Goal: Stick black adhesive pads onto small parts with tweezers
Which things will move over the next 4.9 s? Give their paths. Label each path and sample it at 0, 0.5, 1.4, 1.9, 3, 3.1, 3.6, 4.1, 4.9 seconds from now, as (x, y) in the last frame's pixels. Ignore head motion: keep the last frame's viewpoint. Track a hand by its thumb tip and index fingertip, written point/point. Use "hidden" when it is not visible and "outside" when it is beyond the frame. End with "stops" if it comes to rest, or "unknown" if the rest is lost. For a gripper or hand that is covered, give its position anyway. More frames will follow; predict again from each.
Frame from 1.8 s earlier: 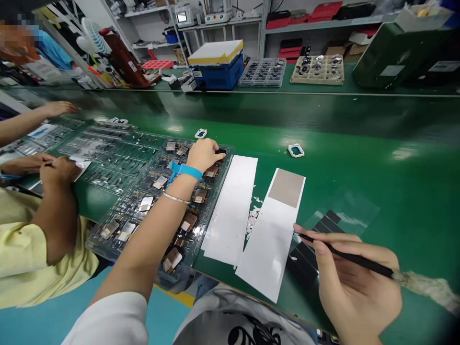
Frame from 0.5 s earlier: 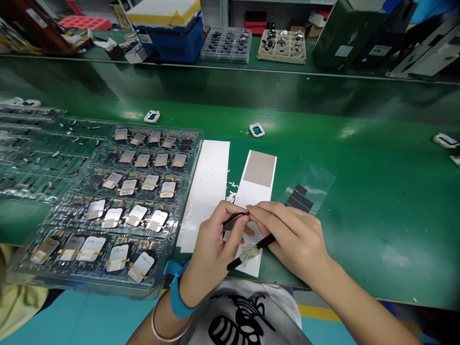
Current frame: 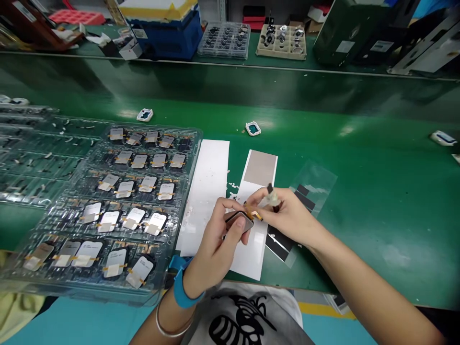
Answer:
black tweezers with tape-wrapped handle: (269, 199) (276, 210) (315, 172) (314, 175) (336, 222) (338, 225) (337, 223) (338, 224) (370, 196)
small watch screen module with flex cable: (239, 219) (239, 216) (265, 221) (267, 221) (258, 216) (259, 218) (260, 217) (260, 217) (277, 227)
left hand: (242, 214)/(243, 216) (243, 216)/(242, 215) (264, 225)/(270, 224) (266, 226)/(272, 226) (256, 206)/(259, 209) (254, 207)/(260, 209) (257, 208)/(261, 209) (257, 208)/(261, 211) (282, 233)/(283, 230)
right hand: (247, 207)/(251, 212) (243, 218)/(247, 221) (285, 175)/(290, 176) (284, 176)/(288, 176) (297, 214)/(310, 216) (296, 215)/(310, 217) (298, 214)/(312, 216) (298, 214)/(312, 216) (335, 191)/(344, 194)

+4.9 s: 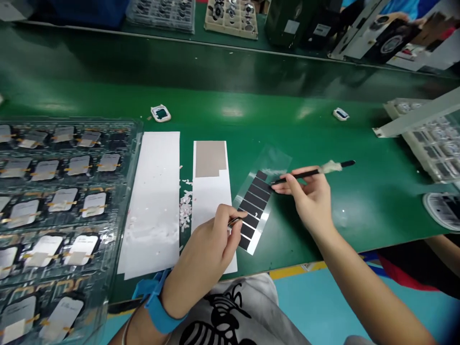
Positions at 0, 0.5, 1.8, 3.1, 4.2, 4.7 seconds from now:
black tweezers with tape-wrapped handle: (314, 172) (310, 166) (309, 166) (290, 218) (291, 228) (289, 232)
small watch screen module with flex cable: (235, 219) (234, 220) (233, 218) (216, 215) (214, 218) (210, 218)
left hand: (240, 224)/(241, 221) (238, 225)/(240, 222) (237, 223)/(236, 220) (223, 215)/(232, 200) (217, 217)/(227, 191) (216, 222)/(224, 188)
right hand: (286, 173)/(295, 173) (283, 166)/(292, 167) (283, 166)/(293, 167) (249, 213)/(258, 213) (244, 220)/(253, 222) (240, 223)/(250, 224)

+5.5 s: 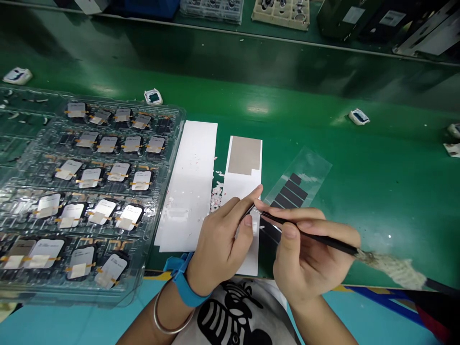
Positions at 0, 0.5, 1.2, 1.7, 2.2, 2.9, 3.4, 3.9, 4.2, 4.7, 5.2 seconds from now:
black tweezers with tape-wrapped handle: (352, 251) (347, 247) (347, 243) (345, 241) (349, 240) (341, 236) (342, 231) (338, 233) (337, 230) (335, 229) (338, 235)
left hand: (250, 216)/(263, 186) (251, 215)/(264, 185) (250, 216)/(262, 182) (251, 217)/(260, 182) (251, 216)/(261, 182) (249, 214)/(258, 181) stops
right hand: (283, 225)/(304, 228) (281, 227)/(301, 228) (283, 223)/(304, 228) (279, 222)/(296, 225) (282, 218)/(303, 220) (277, 219)/(294, 222) (282, 214)/(301, 215) (274, 218)/(292, 218) (279, 216)/(296, 218) (277, 214)/(293, 216) (275, 218)/(292, 218)

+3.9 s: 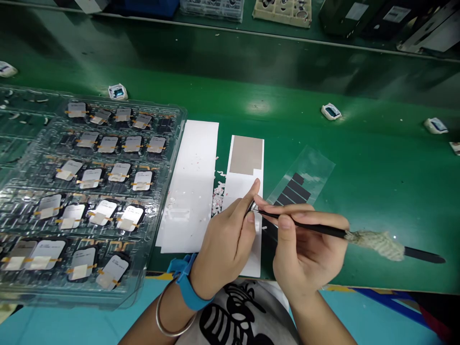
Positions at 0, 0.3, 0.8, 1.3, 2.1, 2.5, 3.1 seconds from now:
black tweezers with tape-wrapped handle: (345, 235) (344, 232) (342, 231) (345, 237) (344, 243) (350, 236) (346, 247)
right hand: (277, 219)/(297, 219) (282, 217)/(301, 219) (281, 216)/(297, 217) (278, 219)/(297, 219) (276, 222)/(293, 224) (287, 219)/(307, 222) (278, 222)/(292, 227)

